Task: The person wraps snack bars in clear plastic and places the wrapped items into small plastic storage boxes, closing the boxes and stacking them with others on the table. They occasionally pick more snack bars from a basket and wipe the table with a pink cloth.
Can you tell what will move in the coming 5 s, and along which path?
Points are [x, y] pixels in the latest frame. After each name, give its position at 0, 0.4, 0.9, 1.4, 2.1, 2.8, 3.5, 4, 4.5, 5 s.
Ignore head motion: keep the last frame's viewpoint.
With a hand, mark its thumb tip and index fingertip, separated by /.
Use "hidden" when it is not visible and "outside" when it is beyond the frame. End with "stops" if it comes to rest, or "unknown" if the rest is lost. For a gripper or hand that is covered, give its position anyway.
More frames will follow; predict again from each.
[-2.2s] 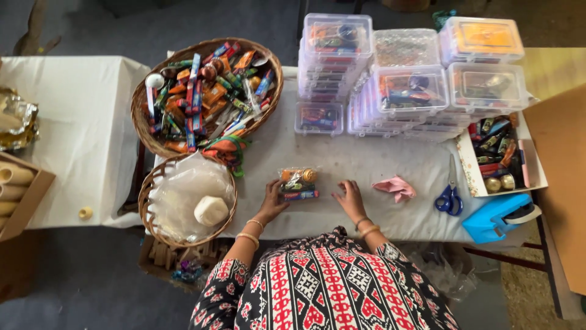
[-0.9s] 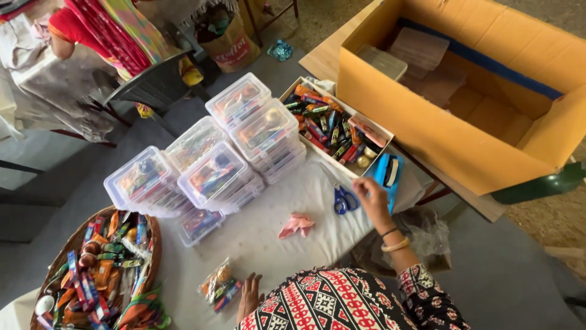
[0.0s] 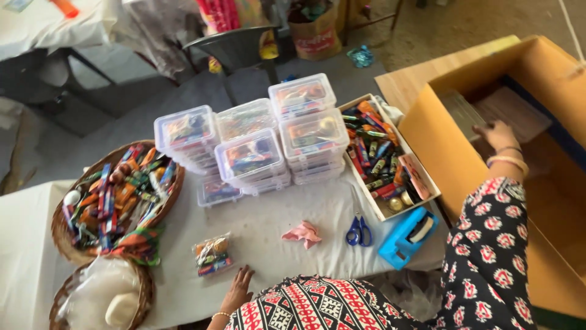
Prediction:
clear plastic box with hinged lid: [462, 115] [480, 120] [353, 211] [252, 259] [228, 249] [221, 253] [223, 249] [223, 256] [218, 260] [223, 258]
pink cloth: [303, 234] [303, 234] [303, 234] [284, 235] [181, 262] [202, 233] [246, 238] stops
left hand: [252, 294]/[253, 269] [251, 293]/[253, 270] [257, 262]/[260, 251] [220, 267]/[218, 252] [200, 265]/[192, 243] [200, 267]/[191, 242] [192, 264]/[188, 246] [191, 255]/[191, 248] [210, 253]/[193, 236] [184, 257]/[190, 237]
right hand: [473, 127]/[490, 122] [495, 118]/[515, 109] [400, 216]/[398, 221] [289, 240]/[283, 221] [202, 292]/[195, 262] [217, 244]/[216, 226] [255, 244]/[248, 231] [227, 252]/[237, 247] [209, 265]/[216, 241] [236, 250]/[244, 232]

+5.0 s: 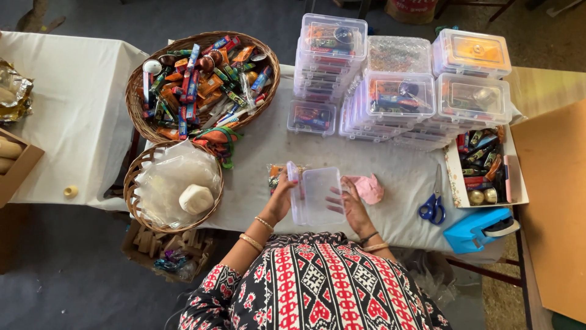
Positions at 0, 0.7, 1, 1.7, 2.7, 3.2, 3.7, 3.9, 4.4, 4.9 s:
clear plastic box with hinged lid: [315, 195] [317, 184] [319, 191] [317, 189] [315, 183] [307, 176] [323, 193] [334, 201] [350, 184] [350, 184]
pink cloth: [368, 189] [368, 189] [362, 192] [330, 161] [333, 188] [313, 209] [363, 193] [353, 210] [369, 193] [406, 190]
left hand: [295, 183]/[293, 165] [294, 190]/[298, 177] [293, 191]/[300, 182] [305, 193]/[316, 186] [290, 179]/[305, 172] [284, 178]/[297, 167] [299, 186]/[313, 181] [317, 194]/[322, 188] [294, 204]/[295, 198] [274, 198]/[268, 187]
right hand: [343, 194]/[344, 178] [346, 189]/[349, 180] [368, 194]/[365, 185] [329, 179]/[329, 162] [337, 193]/[331, 189] [312, 212]/[310, 206] [361, 200]/[368, 192] [353, 216]/[356, 211] [367, 195]/[376, 190] [392, 192]/[412, 185]

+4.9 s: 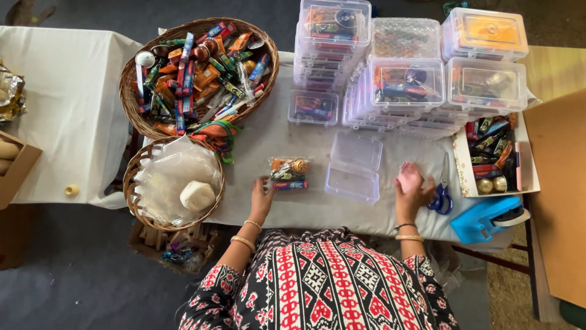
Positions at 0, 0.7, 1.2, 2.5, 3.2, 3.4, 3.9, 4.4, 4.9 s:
clear plastic packet of snack bars: [288, 173] [279, 171] [280, 164] [364, 179] [368, 181] stops
left hand: [275, 188]/[268, 178] [270, 188]/[262, 181] [267, 183]/[265, 185] [336, 206]/[342, 188] [337, 195]/[349, 184] [337, 196]/[351, 184] [340, 196]/[354, 186] [338, 197]/[350, 189] [337, 196]/[351, 183]
right hand: [396, 178]/[416, 171] [304, 163]/[304, 149] [300, 154]/[301, 154] [354, 197]/[357, 177] [364, 196]/[376, 178] [365, 196]/[375, 180] [361, 197]/[370, 186] [361, 198]/[368, 195] [365, 193]/[365, 178]

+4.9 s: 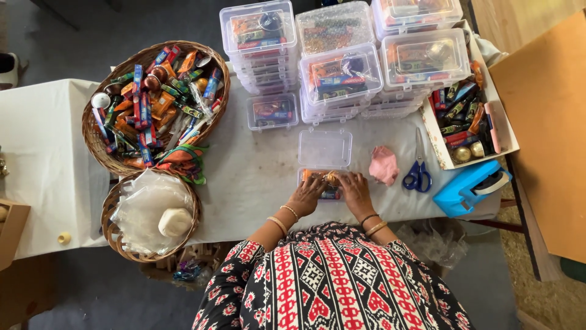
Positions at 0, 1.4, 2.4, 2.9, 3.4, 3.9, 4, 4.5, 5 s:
clear plastic packet of snack bars: [325, 182] [319, 188] [279, 170] [308, 177] [290, 179] [310, 182] [313, 175] [267, 149] [266, 113]
clear plastic box with hinged lid: [325, 171] [319, 187] [281, 169] [308, 180] [295, 178] [311, 181] [314, 174] [268, 149] [267, 113]
pink cloth: [384, 165] [384, 165] [384, 162] [274, 168] [302, 167] [292, 162] [285, 169] [351, 171] [348, 176]
left hand: [314, 196]/[326, 180] [297, 200]/[294, 188] [260, 183]/[257, 173] [284, 186]/[279, 174] [287, 191]/[285, 176] [283, 190]/[284, 176] [286, 186]/[286, 171] [250, 167]/[244, 156] [251, 126]/[246, 121]
right hand: [340, 188]/[336, 174] [341, 199]/[346, 190] [360, 175]/[364, 161] [284, 186]/[281, 176] [296, 184]/[295, 163] [309, 177]/[300, 172] [303, 188]/[293, 179] [361, 167]/[353, 164] [349, 189]/[354, 177]

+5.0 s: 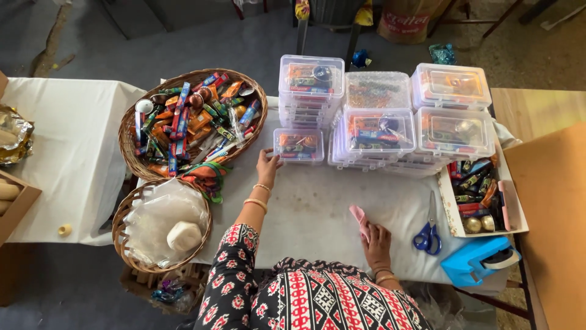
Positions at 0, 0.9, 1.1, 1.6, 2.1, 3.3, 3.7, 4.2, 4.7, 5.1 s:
orange snack bar: hidden hidden hidden hidden hidden hidden hidden [176, 129] [188, 140] [267, 204]
left hand: [278, 155]/[274, 149] [272, 253]/[278, 231] [270, 252]/[278, 232] [198, 155]/[182, 139] [200, 164]/[195, 149] [204, 135]/[187, 116] [211, 151]/[202, 133] [190, 141]/[186, 132] [185, 146]/[180, 137] [254, 208]/[252, 198]

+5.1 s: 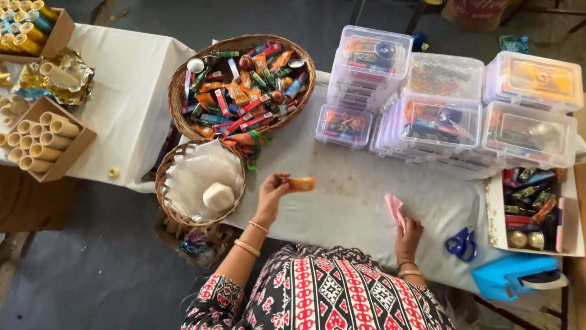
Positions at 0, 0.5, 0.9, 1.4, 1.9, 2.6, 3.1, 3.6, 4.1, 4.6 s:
pink cloth: [395, 210] [332, 211] [354, 218] [377, 225] [388, 224] [385, 222] [388, 225] [375, 208] [330, 206] [354, 194]
orange snack bar: [300, 184] [340, 230] [339, 235] [313, 186] [311, 193] stops
red and blue snack bar: hidden hidden hidden hidden hidden hidden hidden [286, 153] [339, 218] [339, 200]
left hand: [288, 186]/[288, 176] [335, 224]/[338, 216] [333, 232]/[336, 226] [313, 199]/[318, 196] [262, 156]/[261, 148] [235, 150]/[232, 146] [238, 134]/[235, 129] [281, 160]/[278, 151] [339, 221]/[341, 216] [337, 195]/[337, 194]
right hand: [397, 222]/[402, 215] [336, 240]/[333, 222] [342, 242]/[339, 240] [378, 226]/[375, 225] [390, 232]/[398, 224] [382, 232]/[390, 220] [388, 235]/[396, 222] [381, 216]/[382, 205] [334, 228]/[334, 213] [351, 205]/[358, 192]

